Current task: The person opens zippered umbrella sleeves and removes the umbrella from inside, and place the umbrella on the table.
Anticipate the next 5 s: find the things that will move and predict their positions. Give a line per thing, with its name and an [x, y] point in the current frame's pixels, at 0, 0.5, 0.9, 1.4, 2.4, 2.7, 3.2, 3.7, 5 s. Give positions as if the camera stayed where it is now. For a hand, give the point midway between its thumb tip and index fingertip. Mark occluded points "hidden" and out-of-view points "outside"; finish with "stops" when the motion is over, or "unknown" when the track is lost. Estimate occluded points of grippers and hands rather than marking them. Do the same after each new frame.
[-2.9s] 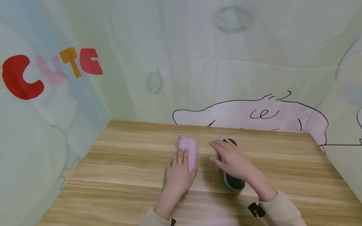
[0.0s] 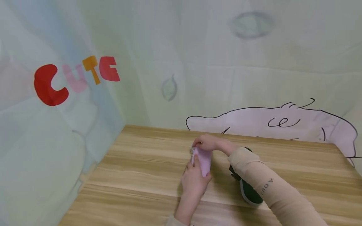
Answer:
pink zippered umbrella case: [200, 168] [197, 167] [194, 167] [192, 170] stops
left hand: [195, 164] [192, 165] [188, 165] [186, 167] stops
right hand: [188, 145] [188, 147] [188, 148] [187, 151] [196, 153] [198, 152] [197, 152] [198, 153] [203, 154]

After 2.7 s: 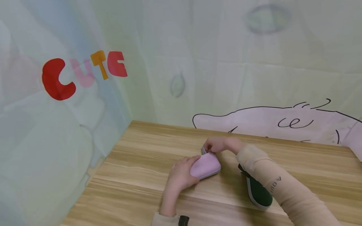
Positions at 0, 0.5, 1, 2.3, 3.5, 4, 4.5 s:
right hand: [204, 151] [203, 151] [205, 152] [210, 154] [212, 157] [213, 160] [214, 162]

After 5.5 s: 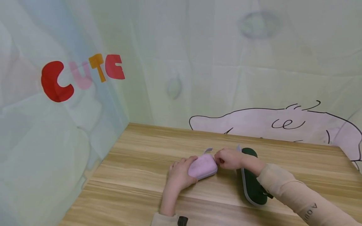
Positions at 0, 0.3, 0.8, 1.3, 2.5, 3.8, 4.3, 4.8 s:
left hand: [190, 168] [190, 167] [190, 167] [190, 168] [190, 166] [191, 165] [191, 160] [191, 160]

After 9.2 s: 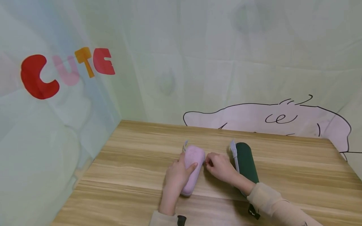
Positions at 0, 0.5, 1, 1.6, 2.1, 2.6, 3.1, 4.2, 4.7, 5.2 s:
right hand: [200, 163] [200, 165] [199, 168] [199, 170] [200, 172] [200, 176] [201, 179] [203, 184] stops

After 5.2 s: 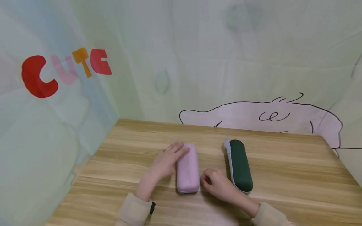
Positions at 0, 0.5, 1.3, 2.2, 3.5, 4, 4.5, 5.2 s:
pink zippered umbrella case: [187, 167] [188, 168] [188, 169] [189, 169] [192, 173] stops
left hand: [174, 155] [179, 153] [182, 154] [184, 153] [179, 158] [178, 159] [176, 160] [175, 162]
right hand: [196, 181] [196, 182] [198, 180] [201, 183] [207, 187] stops

